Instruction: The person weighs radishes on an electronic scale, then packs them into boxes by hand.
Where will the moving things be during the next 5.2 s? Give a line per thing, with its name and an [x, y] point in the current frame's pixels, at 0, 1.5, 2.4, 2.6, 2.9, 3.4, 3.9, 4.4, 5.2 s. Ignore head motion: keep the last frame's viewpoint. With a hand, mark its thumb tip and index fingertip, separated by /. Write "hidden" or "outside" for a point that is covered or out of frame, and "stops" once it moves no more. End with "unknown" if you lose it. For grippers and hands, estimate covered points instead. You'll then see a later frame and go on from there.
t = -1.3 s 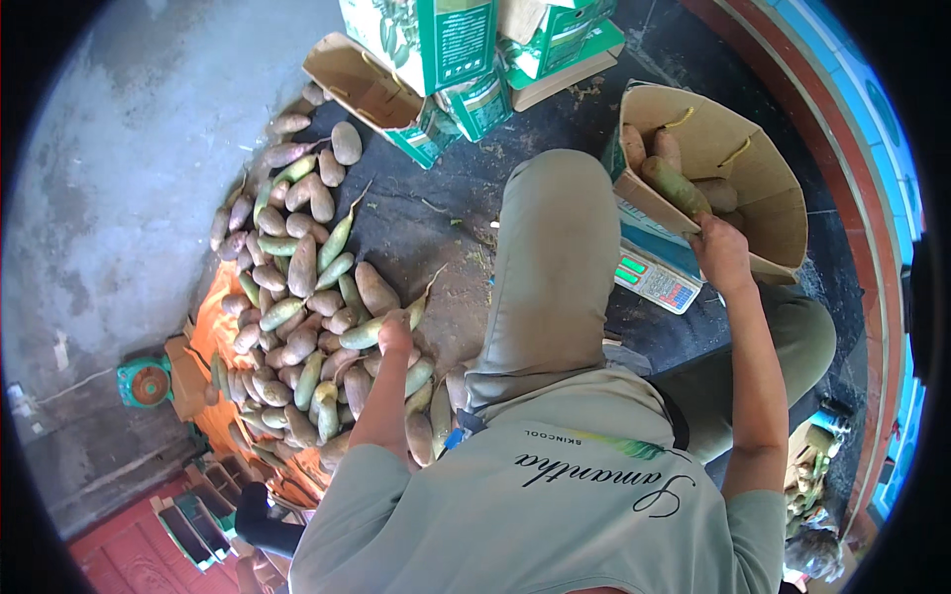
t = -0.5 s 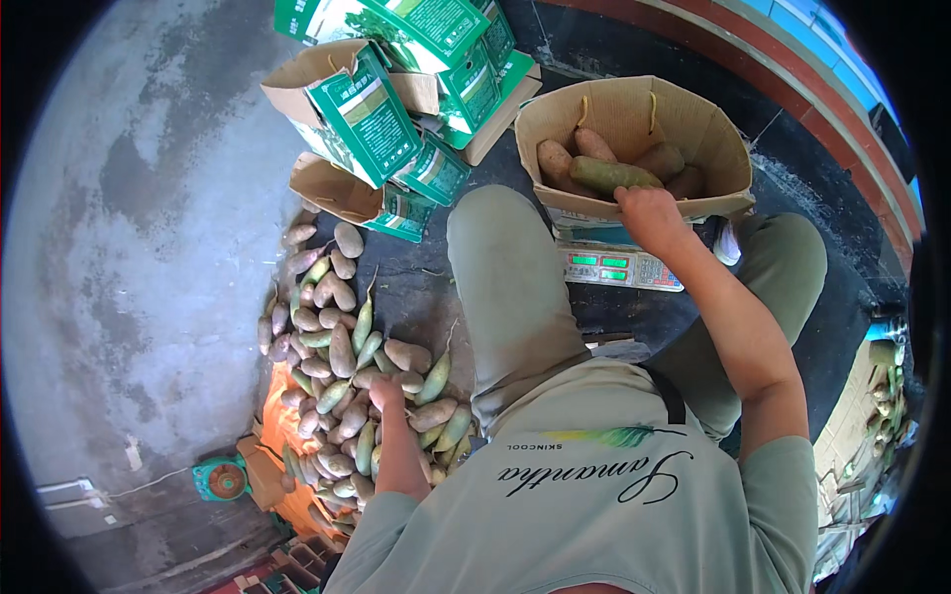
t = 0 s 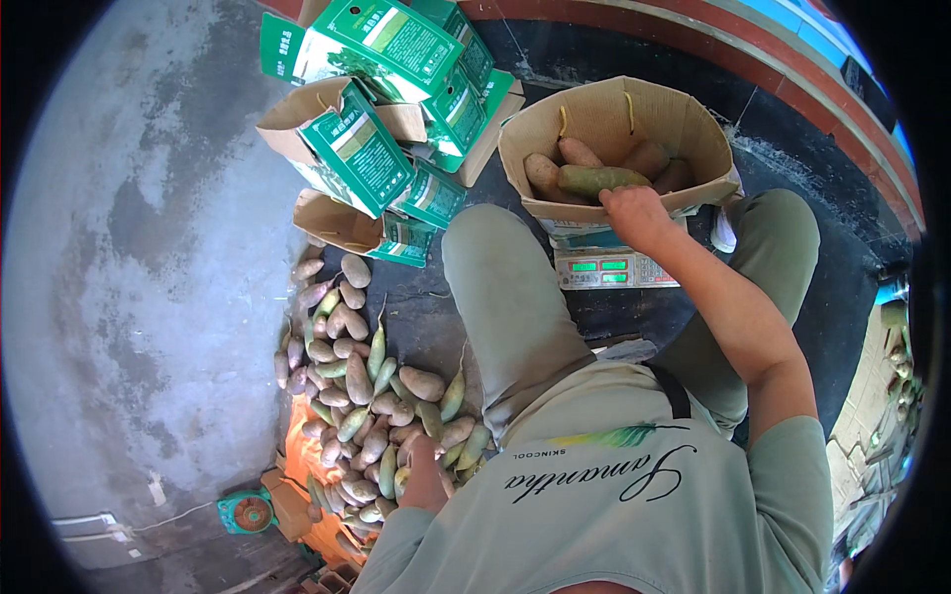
long green radish: [413, 440] [621, 156] stops
left hand: [439, 434]/[431, 442] [431, 212]/[430, 196] [465, 427]/[458, 423] [479, 433]/[468, 428] [501, 432]/[488, 425] [491, 428]/[474, 420] [476, 410]/[459, 402] [470, 395]/[455, 375] [497, 408]/[495, 406]
right hand: [617, 211]/[616, 208] [606, 219]/[605, 213] [615, 203]/[620, 185] [623, 208]/[628, 191] [626, 210]/[628, 194] [650, 181]/[649, 163] [807, 133]/[808, 126] [807, 179]/[810, 190] [798, 185]/[803, 195]

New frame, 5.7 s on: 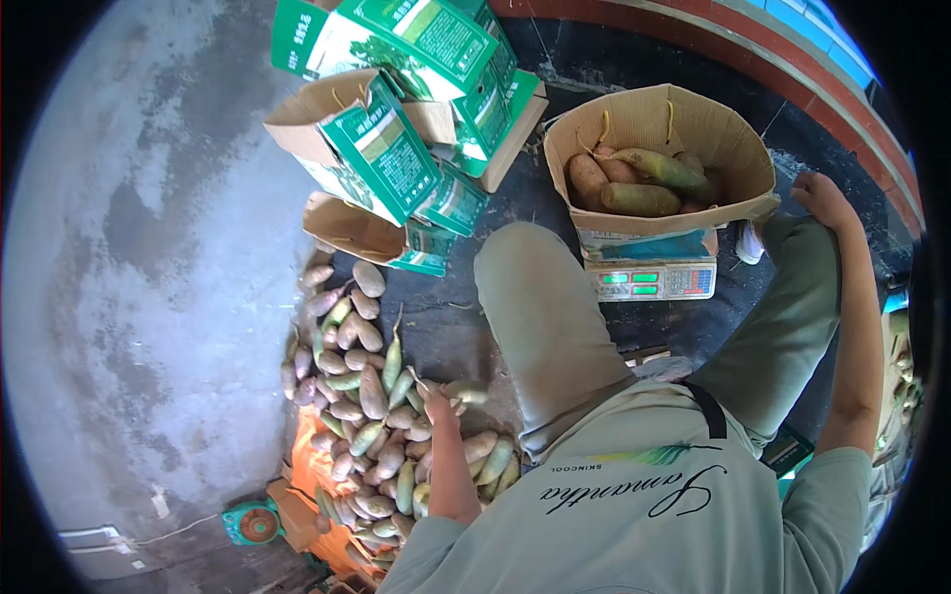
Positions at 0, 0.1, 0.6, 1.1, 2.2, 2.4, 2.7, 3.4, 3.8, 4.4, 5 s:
open cardboard box with yellow handles: [660, 160] [660, 160] [660, 160] [660, 160] [660, 160] [660, 160] [660, 160] [660, 160] [652, 170] [657, 169] [768, 240]
green radish with thin root: [464, 392] [450, 369] [477, 170] [651, 167] [647, 195] stops
left hand: [435, 387]/[441, 389] [413, 372]/[423, 370] [376, 219]/[402, 229] [584, 137]/[596, 146] [548, 188]/[544, 181] [553, 193]/[550, 188] [546, 196]/[543, 194] [546, 227]/[540, 226] [614, 237]/[608, 219] [636, 240]/[631, 231] [737, 287]/[736, 287]
right hand: [795, 189]/[798, 185] [793, 190]/[796, 186] [782, 185]/[783, 181] [777, 182]/[781, 183] [779, 162]/[793, 180] [753, 160]/[766, 177] [668, 167]/[680, 179] [607, 192]/[610, 190] [658, 102]/[647, 85] [664, 123]/[662, 119] [819, 210]/[821, 206]

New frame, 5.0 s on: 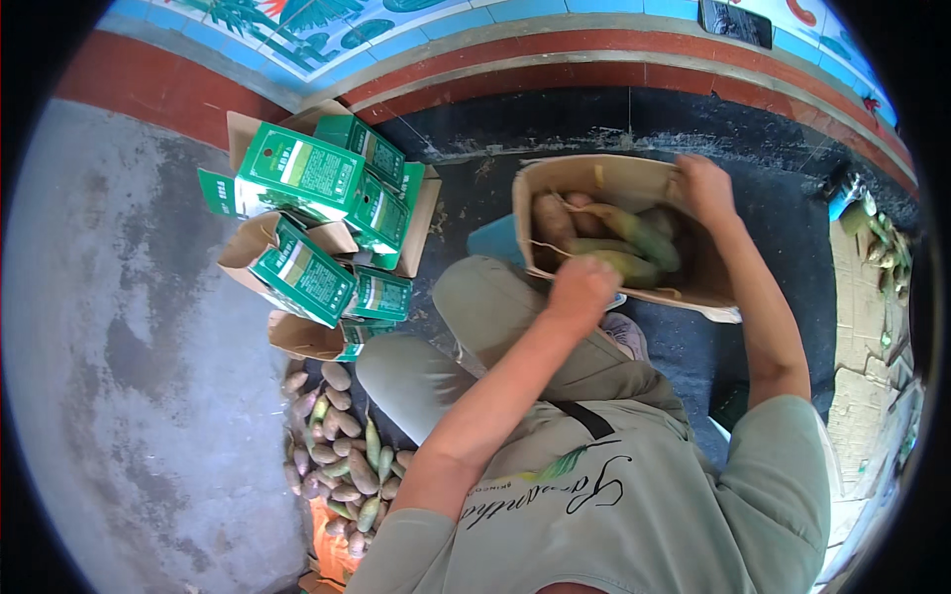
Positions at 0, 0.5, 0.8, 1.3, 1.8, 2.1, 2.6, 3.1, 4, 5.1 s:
open cardboard box with yellow handles: [624, 235] [777, 309] [772, 312] [712, 338] hidden hidden hidden hidden hidden hidden
green and white radish box with lid flaps: [294, 171] [294, 171] [294, 171] [294, 171] [294, 171] [283, 179] [303, 165] [339, 118] [486, 215] [529, 221]
left hand: [611, 290]/[609, 290] [668, 312]/[659, 311] [518, 287]/[512, 287] [410, 315]/[394, 312] [406, 319]/[389, 315] [406, 318]/[391, 314] [403, 311]/[394, 312] [391, 322]/[384, 322] stops
right hand: [683, 177]/[685, 171] [812, 280]/[815, 274] [796, 238]/[792, 229] [549, 166]/[545, 160] [332, 184]/[323, 174] [267, 172]/[246, 156] [271, 167]/[277, 150] [352, 36]/[360, 27] [536, 147]/[525, 132] [632, 155]/[627, 139]

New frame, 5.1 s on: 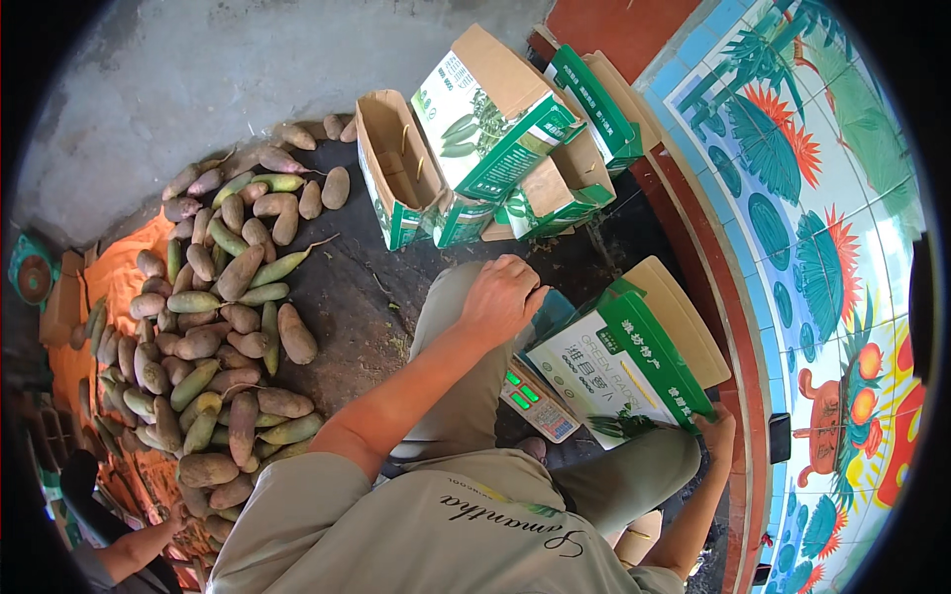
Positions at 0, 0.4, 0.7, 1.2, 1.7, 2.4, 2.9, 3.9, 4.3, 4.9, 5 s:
green and white radish box with lid flaps: [632, 361] [628, 360] [624, 350] [624, 347] stops
brown tapered radish: hidden hidden hidden hidden hidden [316, 473] [314, 463] [636, 347] [654, 355] hidden hidden
left hand: [543, 291]/[535, 287] [555, 295]/[547, 290] [554, 296]/[545, 290] [431, 277]/[427, 275] [315, 451]/[307, 442] [296, 485]/[271, 469] [312, 444]/[308, 441] [613, 339]/[609, 322] [349, 367]/[343, 362] [350, 483]/[334, 465] [349, 481]/[332, 462]
right hand: [700, 415]/[708, 407] [663, 393]/[667, 386] [660, 384]/[657, 379] [680, 384]/[688, 370] [718, 384]/[721, 382] [705, 375]/[709, 372] [697, 371]/[701, 367] [681, 360]/[672, 329] [676, 349]/[683, 342] [653, 348]/[655, 347] [646, 355]/[650, 351]

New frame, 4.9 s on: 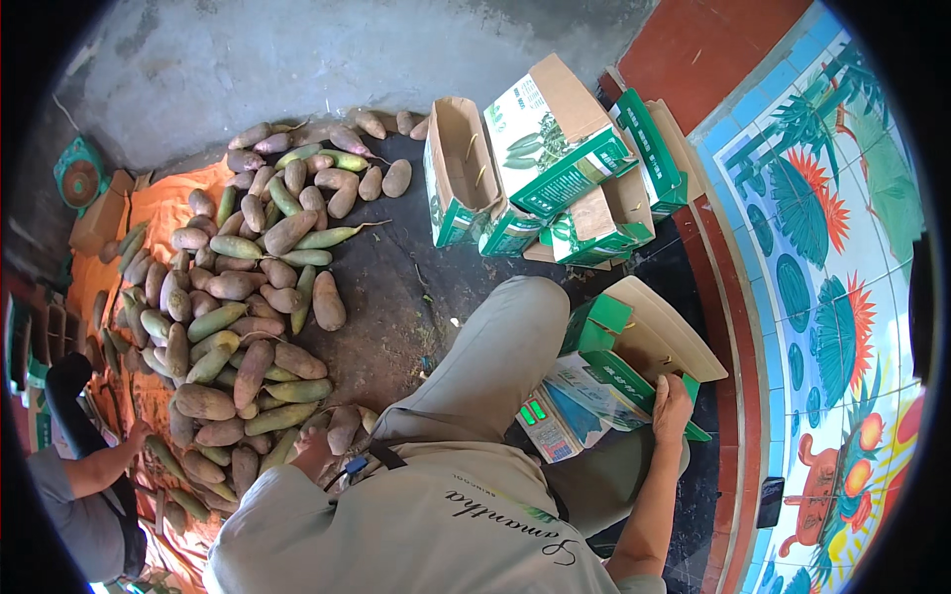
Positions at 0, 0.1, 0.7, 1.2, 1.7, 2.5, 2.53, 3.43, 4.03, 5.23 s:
plump brown radish: [343, 428] [343, 428] [345, 423] [342, 421] [360, 365] [620, 381] [632, 378] [668, 380] hidden hidden
dusty green radish: hidden hidden [306, 431] [306, 431] [306, 431] [306, 431] [306, 431] [306, 431] [314, 428] [591, 390]
left hand: [339, 458]/[328, 436] [338, 455]/[327, 433] [353, 433]/[343, 406] [357, 438]/[354, 413] [371, 372]/[352, 343] [574, 370]/[578, 330] [569, 360]/[573, 320] [317, 435]/[307, 418] [318, 452]/[299, 432] [560, 414]/[578, 370]
right hand: [665, 377]/[667, 378] [657, 382]/[662, 381] [669, 417]/[675, 410] [671, 422]/[676, 418] [655, 411]/[665, 398] [613, 411]/[646, 368] [626, 405]/[661, 365] [683, 372]/[680, 378] [686, 379]/[680, 389] [587, 405]/[595, 365]

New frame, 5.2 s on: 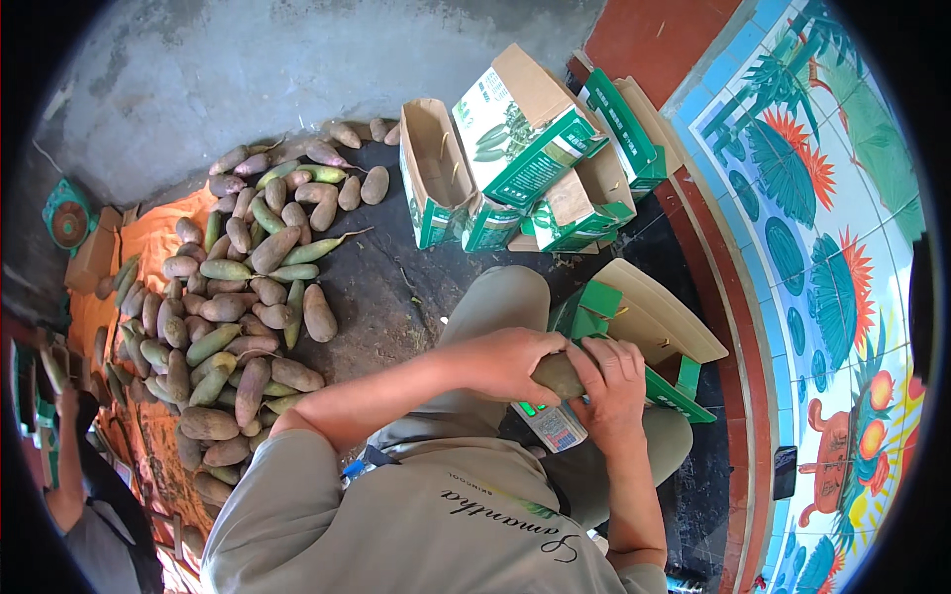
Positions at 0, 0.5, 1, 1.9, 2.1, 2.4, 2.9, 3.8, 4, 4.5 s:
dusty green radish: [565, 373] [674, 349] hidden hidden hidden hidden hidden hidden hidden hidden
long reddish-brown radish: [251, 391] [251, 391] [255, 382] [282, 404] [312, 389] [358, 341] [577, 329] [666, 370] [658, 364] hidden
left hand: [549, 402]/[565, 356] [359, 344]/[353, 329] [267, 409]/[240, 390] [300, 394]/[302, 400] [324, 384]/[328, 388] [355, 344]/[363, 347] [531, 359]/[538, 319] [364, 404]/[360, 396] [350, 462]/[353, 445] [364, 480]/[367, 468]
right hand: [577, 391]/[578, 349] [685, 380]/[708, 352] [684, 367]/[690, 356] [688, 360]/[689, 362] [693, 371]/[694, 373] [691, 364]/[692, 367] [609, 376]/[653, 327] [680, 370]/[702, 360] [673, 367]/[687, 360] [687, 366]/[686, 367]

